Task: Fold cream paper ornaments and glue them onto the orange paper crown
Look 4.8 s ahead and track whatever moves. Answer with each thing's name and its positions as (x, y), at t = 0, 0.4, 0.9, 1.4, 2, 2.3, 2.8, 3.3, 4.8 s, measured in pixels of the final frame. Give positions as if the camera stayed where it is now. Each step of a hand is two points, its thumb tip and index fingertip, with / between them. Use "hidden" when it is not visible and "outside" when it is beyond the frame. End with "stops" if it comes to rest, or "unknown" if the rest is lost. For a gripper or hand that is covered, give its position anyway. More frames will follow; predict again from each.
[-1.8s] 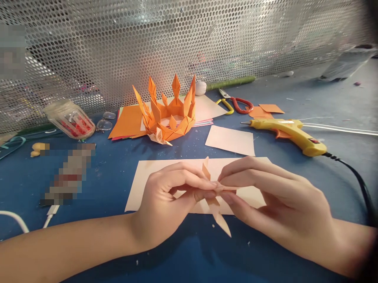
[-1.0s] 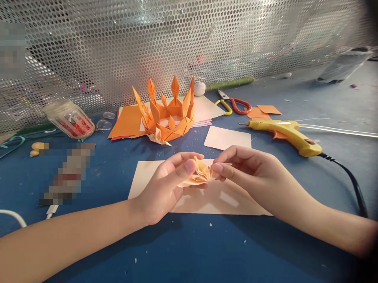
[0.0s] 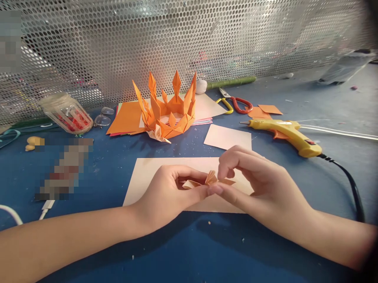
cream origami paper ornament: (210, 181) (213, 178) (210, 178) (201, 169) (201, 174) (197, 173) (200, 171) (198, 161) (206, 161)
left hand: (222, 189)/(223, 185) (223, 191)/(222, 185) (223, 187)/(229, 182) (210, 173)/(212, 173) (218, 187)/(207, 176) (215, 182)/(212, 177) (222, 184)/(208, 167) (210, 173)/(186, 148) (219, 187)/(213, 181)
right hand: (207, 179)/(219, 182) (216, 170)/(222, 180) (217, 175)/(217, 185) (208, 172)/(216, 172) (202, 180)/(214, 181) (202, 178)/(210, 182) (209, 181)/(212, 183) (206, 181)/(211, 163) (206, 178)/(208, 177)

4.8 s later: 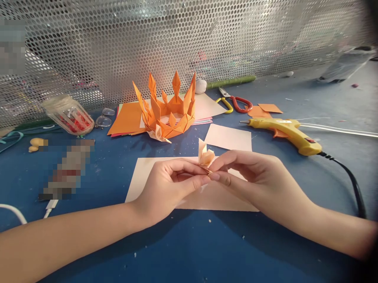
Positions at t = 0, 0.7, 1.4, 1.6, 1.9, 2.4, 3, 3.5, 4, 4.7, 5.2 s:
cream origami paper ornament: (206, 160) (211, 166) (214, 174) (214, 175) (216, 176) (214, 178) (211, 168) (210, 168) (209, 174) (205, 178) (204, 178)
left hand: (219, 185)/(213, 179) (210, 187)/(209, 188) (218, 184)/(208, 182) (216, 181)/(211, 182) (224, 181)/(212, 187) (214, 173)/(210, 184) (204, 161)/(197, 172) (212, 175)/(206, 169) (215, 186)/(209, 178) (214, 185)/(206, 184) (219, 192)/(205, 185)
right hand: (206, 176)/(208, 176) (212, 173)/(209, 179) (209, 173)/(211, 170) (208, 173)/(209, 166) (211, 180)/(210, 172) (213, 179)/(211, 172) (210, 175)/(212, 162) (212, 172)/(220, 173) (210, 180)/(223, 180) (207, 181)/(211, 183) (204, 185)/(209, 184)

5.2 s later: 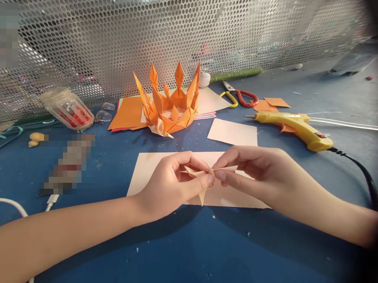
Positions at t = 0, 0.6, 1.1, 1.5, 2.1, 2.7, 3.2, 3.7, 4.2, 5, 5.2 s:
cream origami paper ornament: (209, 173) (209, 178) (214, 181) (213, 176) (211, 175) (216, 177) (212, 173) (211, 180) (210, 175) stops
left hand: (225, 188)/(209, 180) (233, 186)/(213, 175) (222, 163)/(212, 171) (220, 164)/(213, 175) (219, 168)/(212, 176) (212, 167)/(207, 180) (216, 167)/(205, 173) (218, 174)/(218, 176) (216, 174)/(209, 177) (204, 178)/(214, 178) (206, 176)/(213, 176)
right hand: (210, 180)/(214, 179) (223, 173)/(211, 184) (235, 177)/(210, 187) (217, 171)/(222, 179) (219, 168)/(225, 178) (217, 183)/(223, 178) (224, 169)/(220, 177) (220, 168)/(218, 174) (207, 177)/(213, 178) (206, 182)/(210, 181) (202, 179)/(212, 184)

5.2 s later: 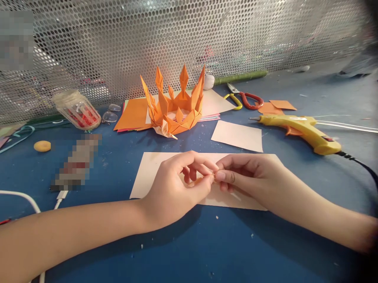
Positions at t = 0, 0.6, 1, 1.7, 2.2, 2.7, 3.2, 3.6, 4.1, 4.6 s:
cream origami paper ornament: (211, 177) (208, 171) (207, 178) (209, 175) (211, 174) (217, 177) (222, 184) (215, 181) stops
left hand: (209, 176)/(216, 176) (212, 175)/(211, 173) (206, 175)/(219, 182) (208, 179)/(223, 173) (217, 182)/(216, 167) (227, 181)/(221, 161) (244, 192)/(221, 172) (233, 194)/(214, 174) (229, 186)/(215, 172) (229, 185)/(214, 175)
right hand: (206, 179)/(216, 185) (211, 177)/(210, 172) (213, 174)/(216, 185) (215, 176)/(215, 182) (221, 170)/(221, 177) (232, 163)/(229, 176) (225, 172)/(227, 182) (226, 168)/(227, 182) (225, 172)/(227, 179) (223, 170)/(223, 180)

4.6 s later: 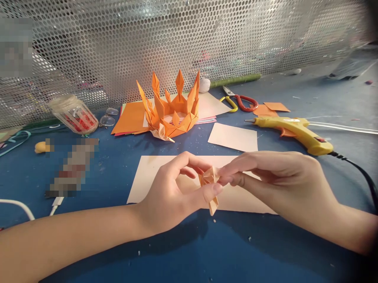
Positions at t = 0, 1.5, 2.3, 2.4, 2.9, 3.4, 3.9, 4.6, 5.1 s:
cream origami paper ornament: (210, 182) (209, 182) (209, 176) (208, 178) (204, 187) (206, 188) (212, 173) (211, 170) (205, 164)
left hand: (225, 188)/(210, 178) (223, 190)/(212, 177) (212, 178)/(218, 174) (215, 181)/(219, 177) (211, 184)/(217, 196) (213, 185)/(219, 196) (212, 181)/(219, 190) (207, 170)/(206, 177) (194, 150)/(194, 147)
right hand: (219, 173)/(219, 184) (225, 175)/(231, 176) (225, 177)/(230, 182) (224, 177)/(227, 181) (222, 183)/(226, 190) (227, 186)/(244, 201) (224, 171)/(225, 187) (212, 188)/(211, 150) (216, 166)/(220, 160)

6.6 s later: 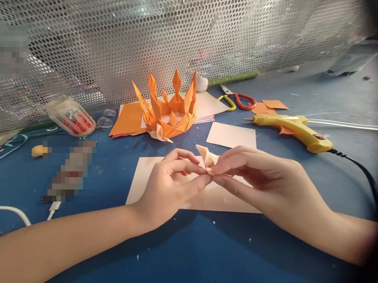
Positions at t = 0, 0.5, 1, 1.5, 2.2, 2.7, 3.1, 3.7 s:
cream origami paper ornament: (208, 161) (208, 162) (210, 158) (204, 158) (204, 161) (208, 158) (200, 154) (206, 158)
left hand: (215, 176)/(213, 178) (218, 178)/(211, 182) (213, 171)/(211, 179) (222, 176)/(204, 171) (214, 176)/(209, 178) (220, 171)/(208, 170) (207, 155)/(202, 163) (212, 163)/(200, 167)
right hand: (210, 178)/(210, 178) (209, 172)/(213, 175) (213, 172)/(209, 175) (215, 173)/(204, 175) (211, 177)/(208, 179) (222, 176)/(212, 179) (226, 175)/(205, 173) (207, 172)/(206, 177)

